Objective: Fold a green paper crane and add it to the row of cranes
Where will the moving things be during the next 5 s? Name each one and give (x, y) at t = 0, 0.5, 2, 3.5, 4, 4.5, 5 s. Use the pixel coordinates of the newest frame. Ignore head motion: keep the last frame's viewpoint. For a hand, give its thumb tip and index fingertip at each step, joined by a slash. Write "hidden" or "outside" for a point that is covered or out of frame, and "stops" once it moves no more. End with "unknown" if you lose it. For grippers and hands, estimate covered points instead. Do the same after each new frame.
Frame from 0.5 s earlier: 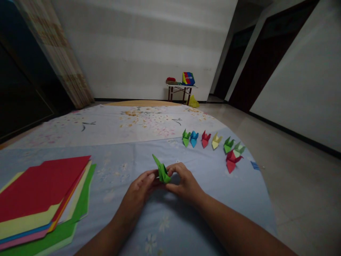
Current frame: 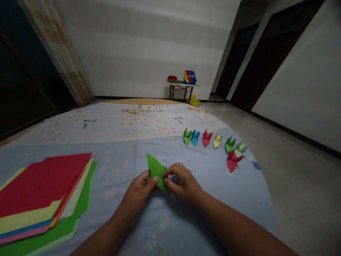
left hand: (162, 176)/(165, 172) (163, 180)/(166, 173) (157, 174)/(154, 161) (160, 180)/(162, 170) (158, 183)/(163, 173) (159, 178)/(158, 163) (154, 184)/(158, 166)
right hand: (166, 182)/(164, 178) (163, 184)/(166, 178) (167, 189)/(165, 184) (169, 173)/(170, 174) (170, 182)/(161, 173) (169, 177)/(164, 173) (169, 179)/(161, 173)

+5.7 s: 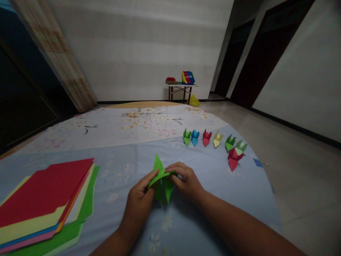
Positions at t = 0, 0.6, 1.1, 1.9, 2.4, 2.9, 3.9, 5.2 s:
green origami paper being folded: (161, 178) (161, 180) (160, 183) (157, 180) (158, 182) (157, 183) stops
left hand: (156, 182)/(159, 171) (163, 178)/(158, 168) (161, 176)/(158, 174) (161, 175)/(156, 167) (159, 173)/(151, 166) (159, 174)/(153, 167) (159, 174)/(161, 179) (166, 182)/(163, 176)

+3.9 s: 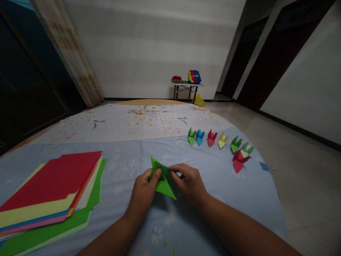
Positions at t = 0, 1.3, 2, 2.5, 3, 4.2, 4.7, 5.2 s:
green origami paper being folded: (163, 178) (163, 180) (162, 181) (163, 181) (161, 180) (160, 184) (161, 186) (160, 187)
left hand: (164, 170)/(165, 175) (171, 178)/(168, 173) (168, 174)/(165, 176) (169, 173)/(168, 175) (165, 169)/(163, 173) (163, 167)/(161, 172) (161, 165)/(164, 170) (158, 163)/(162, 165)
right hand: (172, 174)/(167, 171) (173, 171)/(169, 173) (170, 175)/(169, 175) (168, 177)/(171, 176) (168, 178)/(171, 176) (166, 177)/(170, 182) stops

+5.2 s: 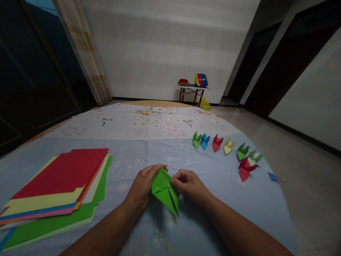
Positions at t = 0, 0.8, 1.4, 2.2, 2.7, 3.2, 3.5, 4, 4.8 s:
green origami paper being folded: (164, 188) (165, 186) (162, 184) (165, 187) (163, 190) (164, 188) (163, 188) (172, 176) (167, 173)
left hand: (163, 164)/(167, 166) (169, 171)/(162, 162) (165, 166)/(159, 159) (169, 170)/(163, 160) (165, 168)/(164, 162) (162, 165)/(161, 159) (160, 165)/(160, 159) (163, 166)/(167, 164) (167, 171)/(163, 170)
right hand: (170, 180)/(175, 184) (168, 183)/(172, 182) (167, 184)/(173, 194) (174, 168)/(177, 174) (170, 185)/(170, 185) (163, 180)/(170, 181) (165, 180)/(165, 174) (174, 168)/(173, 170) (172, 169)/(174, 169)

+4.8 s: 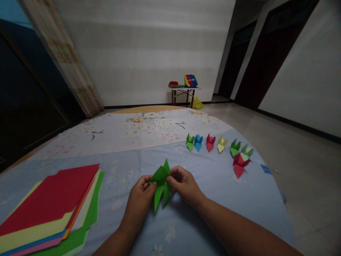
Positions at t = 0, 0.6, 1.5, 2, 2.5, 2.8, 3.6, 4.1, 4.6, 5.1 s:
green origami paper being folded: (161, 183) (159, 185) (161, 183) (163, 185) (164, 188) (164, 187) (167, 195) (169, 198) (168, 191) (168, 190)
left hand: (161, 181)/(158, 179) (159, 180)/(156, 182) (154, 175)/(159, 176) (162, 181)/(158, 180) (164, 183)/(164, 180) (164, 183)/(164, 182) (170, 191)/(166, 187) (173, 193)/(169, 190) (168, 189)/(164, 181) (163, 184)/(163, 188)
right hand: (166, 178)/(169, 178) (163, 181)/(167, 180) (165, 174)/(167, 176) (164, 177)/(166, 176) (163, 179)/(165, 177) (163, 180)/(166, 178) (166, 177)/(164, 166) (172, 165)/(170, 165) (164, 179)/(169, 178) (165, 177)/(168, 176)

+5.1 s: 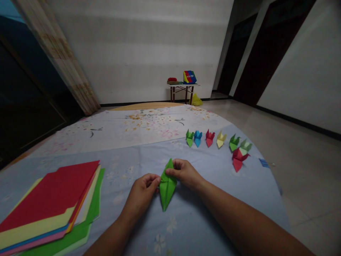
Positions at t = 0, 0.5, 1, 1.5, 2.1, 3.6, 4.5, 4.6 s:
green origami paper being folded: (168, 184) (168, 182) (168, 182) (167, 183) (165, 188) (168, 190) (164, 191) (164, 191)
left hand: (163, 178)/(163, 182) (164, 177)/(162, 181) (163, 177)/(162, 180) (163, 177)/(162, 180) (166, 179)/(166, 183) (169, 181)/(169, 189) (159, 172)/(162, 173) (159, 172)/(162, 173)
right hand: (165, 172)/(168, 171) (166, 168)/(169, 168) (167, 166)/(169, 167) (166, 168)/(168, 168) (164, 175)/(165, 174) (163, 173)/(165, 178) (163, 171)/(162, 180) (163, 171)/(162, 180)

